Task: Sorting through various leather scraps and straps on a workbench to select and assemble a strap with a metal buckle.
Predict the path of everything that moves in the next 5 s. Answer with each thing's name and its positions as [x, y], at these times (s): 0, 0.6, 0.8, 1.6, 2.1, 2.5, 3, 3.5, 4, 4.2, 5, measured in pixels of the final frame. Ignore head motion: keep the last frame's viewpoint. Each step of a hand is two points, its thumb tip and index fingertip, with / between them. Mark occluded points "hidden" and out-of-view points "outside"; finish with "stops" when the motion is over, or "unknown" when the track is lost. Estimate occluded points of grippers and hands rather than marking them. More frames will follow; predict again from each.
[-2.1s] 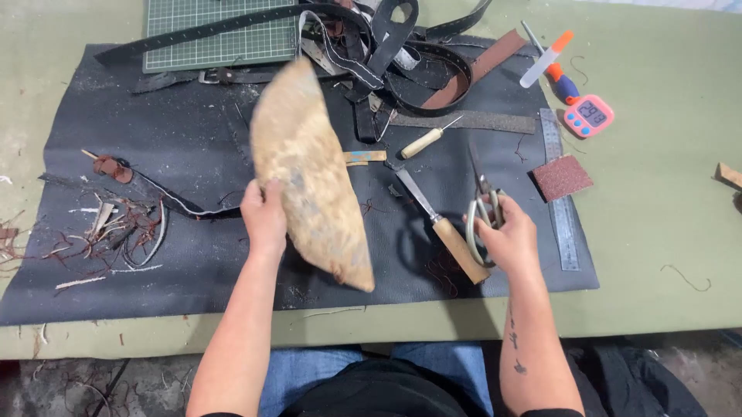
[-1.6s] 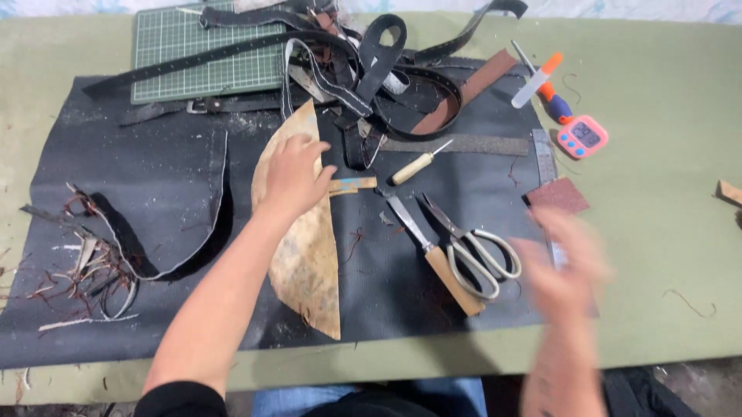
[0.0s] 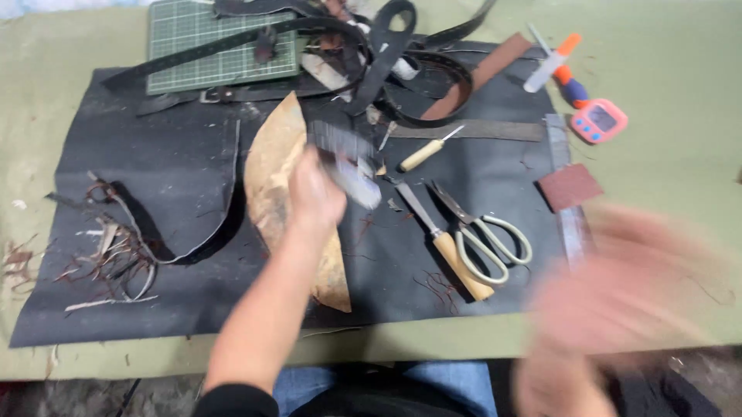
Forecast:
black strap with double white stitching: [344, 156] [366, 290] [347, 294] [276, 264] [277, 271] [298, 272] [291, 269] [308, 266] [300, 265] [303, 267] [318, 282]
worn black strap with grey underside: [172, 103] [172, 103] [172, 103] [172, 103] [172, 103] [172, 103] [172, 103] [189, 100] [193, 87] [204, 84] [258, 193]
left hand: [315, 147]/[328, 139] [356, 268]/[350, 230] [332, 271]/[333, 233] [187, 227]/[180, 216] [133, 238]/[123, 231] [95, 237]/[85, 231] [191, 143]/[183, 138] [187, 99]/[171, 97] [158, 80]/[165, 81] [130, 61]/[139, 70] [245, 253]/[239, 258]
right hand: [641, 277]/[652, 287] [352, 304]/[367, 284] [340, 302]/[358, 301] [403, 296]/[394, 305] [411, 291]/[409, 306] [422, 283]/[415, 267] [410, 297]/[410, 285] [416, 291]/[416, 285] [417, 290]/[417, 285] [417, 290]/[417, 284] [409, 291]/[411, 281]

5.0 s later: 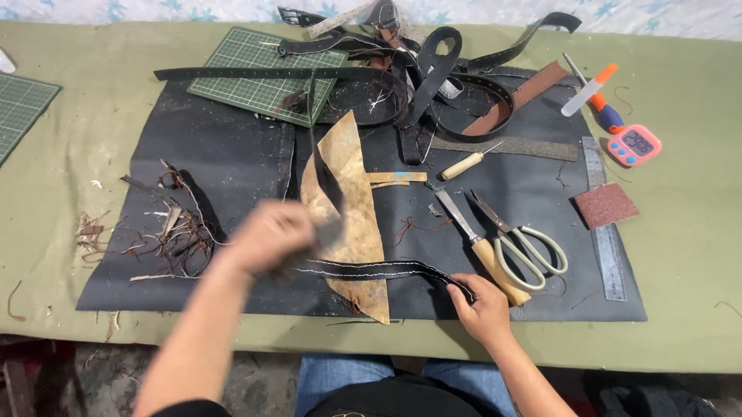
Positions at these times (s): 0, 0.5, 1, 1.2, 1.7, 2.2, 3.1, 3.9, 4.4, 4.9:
black strap with double white stitching: [365, 270] [344, 273] [344, 272] [349, 271] [354, 272] [350, 269] [314, 267] [328, 276] [307, 267] [331, 289]
worn black strap with grey underside: [325, 180] [348, 234] stops
metal buckle with short leather piece: [296, 102] [296, 102] [296, 102] [296, 102] [293, 93] [336, 150] [412, 230] [441, 186] stops
left hand: [313, 230]/[310, 234] [391, 327]/[388, 331] [328, 169]/[329, 167] [302, 124]/[301, 118] [296, 99]/[289, 100] [333, 155]/[349, 153] [402, 257]/[400, 252] [419, 317]/[409, 294] [392, 293]/[378, 259] [298, 287]/[306, 277]
right hand: [450, 286]/[452, 277] [447, 288]/[449, 280] [445, 289]/[449, 278] [447, 288]/[450, 279] [450, 284]/[453, 277] [452, 284]/[456, 270] [427, 236]/[425, 228] [451, 195]/[451, 188] stops

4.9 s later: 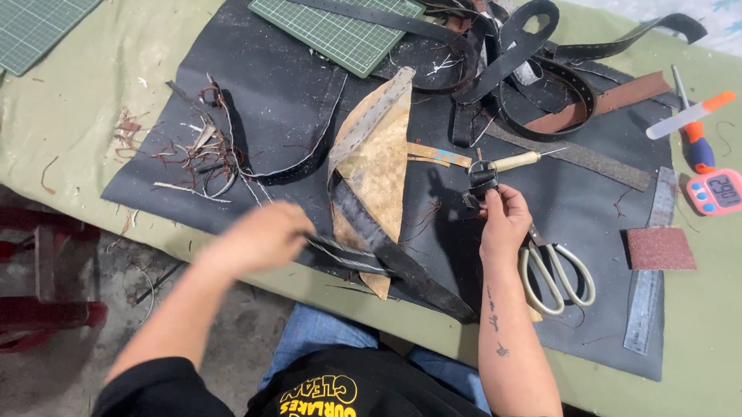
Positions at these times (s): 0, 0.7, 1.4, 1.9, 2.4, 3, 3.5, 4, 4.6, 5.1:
black strap with double white stitching: [334, 251] [254, 85] stops
metal buckle with short leather piece: [481, 181] [477, 185] [453, 181] [449, 175] [440, 162] [435, 160] [458, 183] [456, 183] [454, 194] [447, 181]
left hand: [301, 239]/[313, 232] [441, 156]/[414, 117] [451, 186]/[454, 180] [446, 167]/[448, 175] [438, 163]/[440, 165] [435, 162]/[434, 160] [457, 195]/[460, 178] [456, 187]/[455, 182] [461, 199]/[460, 191] [448, 185]/[447, 179]
right hand: [492, 193]/[492, 187] [483, 195]/[487, 189] [477, 192]/[479, 177] [469, 192]/[467, 193] [450, 198]/[447, 204] [465, 195]/[460, 204] [463, 191]/[467, 195] [463, 195]/[466, 198] [464, 203]/[467, 203] [494, 193]/[492, 187]

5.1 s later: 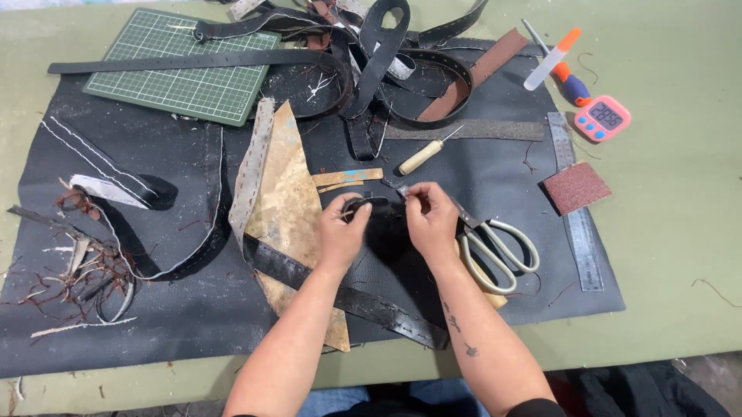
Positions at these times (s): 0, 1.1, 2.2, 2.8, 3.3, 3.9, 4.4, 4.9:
worn black strap with grey underside: [267, 257] [267, 257] [267, 257] [279, 277] [280, 315] [335, 365] [295, 310] [293, 307]
metal buckle with short leather piece: [364, 205] [366, 203] [373, 220] [402, 186] [407, 184] [401, 187] [409, 186] [395, 181]
left hand: [368, 207]/[365, 201] [373, 206]/[363, 193] [363, 212]/[367, 203] [257, 223]/[245, 193] [269, 265]/[276, 231] [364, 206]/[363, 207] [363, 195]/[380, 207] [379, 200]/[381, 199]
right hand: [415, 198]/[410, 193] [385, 207]/[388, 200] [386, 214]/[382, 208] [406, 195]/[409, 186] [417, 191]/[423, 183] [416, 192]/[420, 184] [419, 196]/[426, 190] [395, 199]/[411, 185]

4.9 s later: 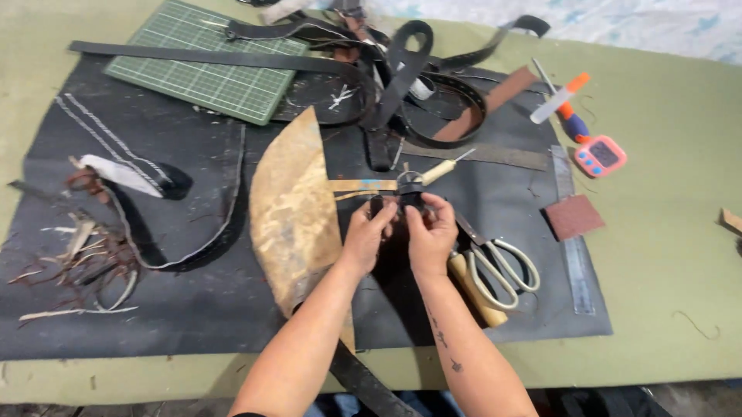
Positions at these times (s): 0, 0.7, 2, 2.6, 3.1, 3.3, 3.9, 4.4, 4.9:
worn black strap with grey underside: [304, 303] [318, 296] [315, 291] [312, 291] [311, 288] stops
metal buckle with short leather piece: [409, 191] [397, 200] [393, 196] [396, 197] [394, 197] [394, 197] [388, 196] [394, 197] [398, 200]
left hand: [394, 207]/[395, 207] [395, 211]/[395, 209] [391, 205]/[383, 203] [386, 203]/[386, 215] [395, 211]/[393, 213] [400, 211]/[394, 212] [396, 211]/[387, 207] [398, 214]/[393, 207] [405, 217]/[393, 213]
right hand: [408, 209]/[424, 197] [401, 212]/[409, 199] [397, 214]/[401, 205] [395, 213]/[400, 197] [410, 207]/[402, 207] [410, 206]/[402, 208] [393, 219]/[396, 206] [398, 212]/[401, 204] [403, 212]/[407, 200]

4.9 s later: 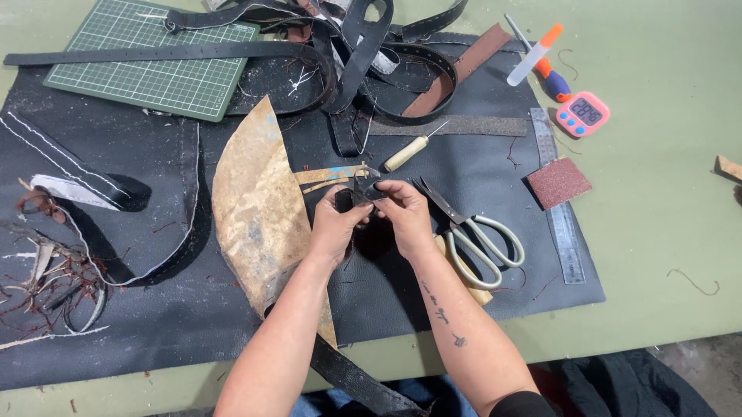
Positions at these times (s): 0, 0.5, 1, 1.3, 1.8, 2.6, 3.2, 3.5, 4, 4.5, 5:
worn black strap with grey underside: [276, 291] [277, 290] [280, 291] [279, 294] [343, 377] [371, 333] [390, 303] stops
metal buckle with short leather piece: [368, 186] [392, 176] [405, 175] [405, 174] [395, 176] [404, 170] [391, 172] [385, 177] [379, 178] [370, 181] [371, 181]
left hand: [377, 204]/[363, 201] [357, 201]/[355, 192] [388, 235]/[382, 197] [377, 240]/[377, 225] [381, 211]/[381, 212] unknown
right hand: [375, 199]/[378, 185] [394, 187]/[400, 178] [408, 179]/[416, 172] [407, 181]/[417, 173] [401, 186]/[407, 174] [407, 179]/[414, 170] [395, 182]/[401, 173] [392, 187]/[395, 178] [390, 189]/[391, 178] [381, 195]/[377, 184] [378, 196]/[377, 190]

